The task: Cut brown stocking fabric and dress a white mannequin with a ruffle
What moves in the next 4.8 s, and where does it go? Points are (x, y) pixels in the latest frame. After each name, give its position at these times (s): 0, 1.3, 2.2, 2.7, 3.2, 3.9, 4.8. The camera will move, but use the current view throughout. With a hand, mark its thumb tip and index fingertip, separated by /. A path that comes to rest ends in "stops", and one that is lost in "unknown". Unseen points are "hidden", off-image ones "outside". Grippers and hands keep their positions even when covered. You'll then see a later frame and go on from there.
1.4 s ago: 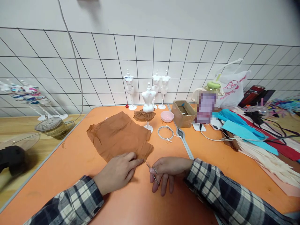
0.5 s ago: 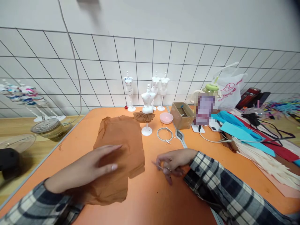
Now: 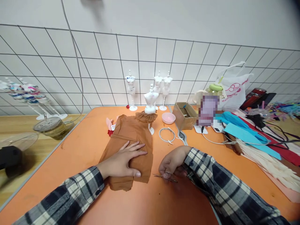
small metal scissors: (165, 177) (163, 177) (160, 176) (161, 175) (159, 175) (160, 175) (158, 176)
left hand: (139, 179)/(147, 153) (144, 187)/(148, 153) (145, 185)/(148, 153) unknown
right hand: (166, 179)/(168, 183) (160, 183)/(166, 182) (159, 182)/(163, 189) (164, 182)/(163, 188) (162, 183)/(164, 188) (160, 182)/(160, 189) (157, 184)/(160, 192)

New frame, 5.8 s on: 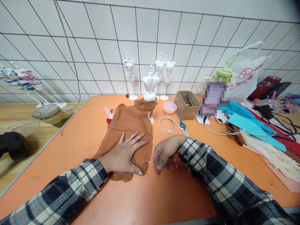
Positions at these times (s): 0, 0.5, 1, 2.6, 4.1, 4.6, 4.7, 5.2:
brown stocking fabric: (127, 139) (127, 139) (127, 139) (125, 141) (120, 124) (119, 124) (117, 124) (128, 117)
small metal scissors: (157, 163) (157, 165) (157, 163) (138, 132) (139, 139) (138, 139) (140, 134) (142, 137)
right hand: (159, 172)/(159, 177) (162, 174)/(160, 178) (154, 169)/(160, 180) (136, 135)/(137, 135) (132, 149)/(129, 144) (134, 143)/(134, 139) (134, 141)/(136, 138) (134, 137)/(142, 135)

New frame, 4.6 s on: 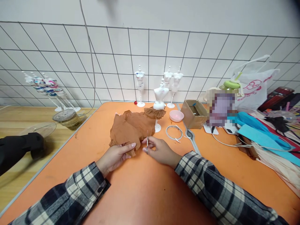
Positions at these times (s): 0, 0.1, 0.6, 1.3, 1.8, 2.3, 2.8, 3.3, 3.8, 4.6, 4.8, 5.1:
brown stocking fabric: (130, 130) (129, 129) (139, 123) (137, 128) (136, 129) (136, 130) (138, 129) (138, 133) (140, 134) stops
small metal scissors: (147, 145) (149, 141) (151, 143) (143, 152) (146, 149) (149, 151) (146, 162) (149, 151) (145, 160) stops
left hand: (136, 145)/(136, 146) (136, 144)/(136, 144) (137, 148)/(135, 135) (132, 136)/(142, 148) (138, 145)/(143, 146) (140, 145)/(140, 151) (141, 145)/(139, 146) (140, 145)/(139, 147) (139, 151)/(141, 140) (138, 153)/(138, 136) (138, 146)/(139, 136) (139, 148)/(139, 133)
right hand: (143, 150)/(143, 145) (143, 147)/(145, 144) (144, 143)/(151, 142) (144, 148)/(139, 147) (149, 144)/(144, 146) (150, 145)/(144, 147) (146, 154)/(144, 157) (143, 154)/(139, 144) (142, 167)/(138, 178) (142, 166)/(138, 173) (139, 165)/(137, 172) (139, 164)/(138, 169)

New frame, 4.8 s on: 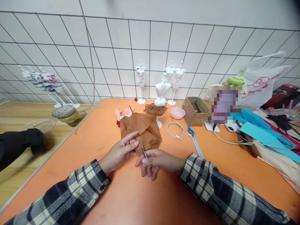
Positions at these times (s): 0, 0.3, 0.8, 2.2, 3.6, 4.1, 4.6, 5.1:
left hand: (138, 143)/(139, 133) (140, 145)/(139, 130) (140, 147)/(137, 129) (138, 145)/(136, 127) (139, 148)/(139, 129) stops

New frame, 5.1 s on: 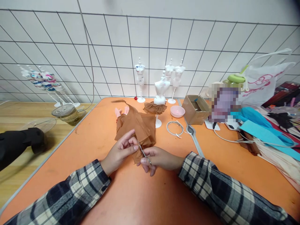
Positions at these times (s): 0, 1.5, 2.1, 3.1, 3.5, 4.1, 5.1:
brown stocking fabric: (136, 129) (135, 127) (136, 128) (131, 126) (131, 127) stops
small metal scissors: (143, 153) (144, 155) (145, 150) (202, 103) (202, 108) (201, 111) (195, 116)
left hand: (137, 146)/(137, 128) (138, 149)/(139, 131) (136, 142)/(135, 126) (135, 140)/(137, 138) unknown
right hand: (138, 162)/(140, 166) (139, 163)/(140, 168) (139, 158)/(138, 160) (207, 107)/(209, 106) (203, 111)/(206, 108) (202, 115)/(204, 114) (194, 118)/(195, 120)

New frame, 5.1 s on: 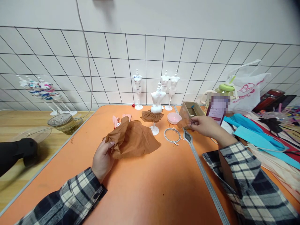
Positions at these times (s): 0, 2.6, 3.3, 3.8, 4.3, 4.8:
brown stocking fabric: (131, 138) (129, 146) (130, 168) (134, 183) (131, 174) (135, 161)
small metal scissors: (191, 124) (150, 154) (152, 160) (149, 163) (145, 168) (151, 150)
left hand: (115, 142)/(117, 134) (108, 144)/(102, 148) (113, 161)/(116, 137) (110, 145)/(102, 147) (107, 130)/(101, 120) (134, 162)/(136, 139)
right hand: (191, 125)/(192, 127) (151, 162)/(153, 157) (152, 171)/(151, 163) (153, 174)/(152, 166) (149, 173)/(147, 164) (150, 158)/(148, 146)

